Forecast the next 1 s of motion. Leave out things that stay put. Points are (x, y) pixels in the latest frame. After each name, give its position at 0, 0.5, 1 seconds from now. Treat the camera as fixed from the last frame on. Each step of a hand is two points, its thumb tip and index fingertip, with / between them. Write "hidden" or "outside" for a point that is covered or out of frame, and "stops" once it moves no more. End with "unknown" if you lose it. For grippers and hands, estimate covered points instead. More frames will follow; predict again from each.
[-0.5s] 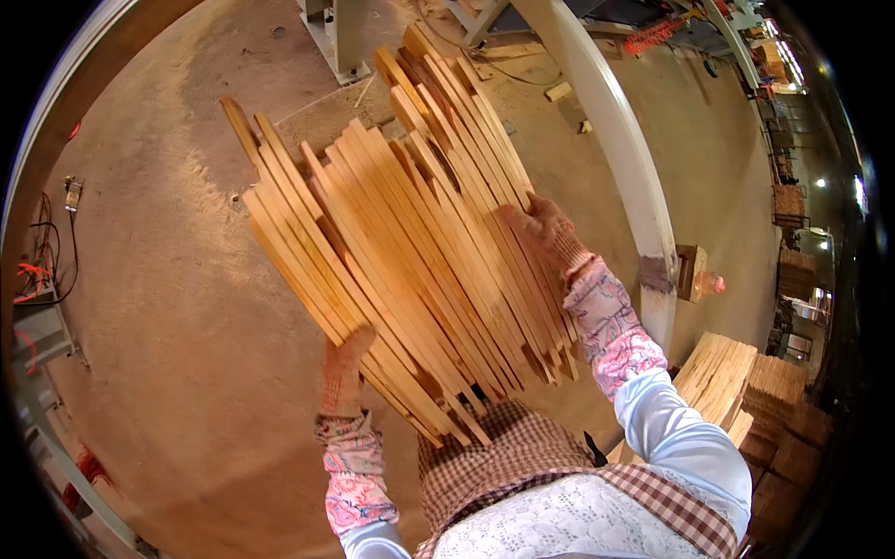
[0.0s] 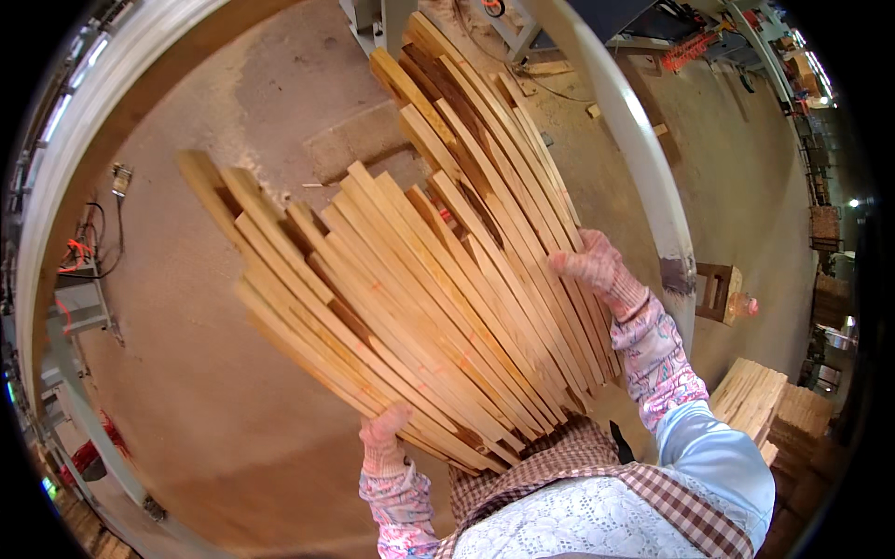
bundle of wooden slats: (427, 286) (579, 301) (702, 364)
left hand: (395, 408)/(393, 392) (492, 381)/(474, 348) (668, 379)/(689, 347)
right hand: (549, 261)/(542, 238) (709, 344)/(684, 307) (656, 427)/(665, 430)

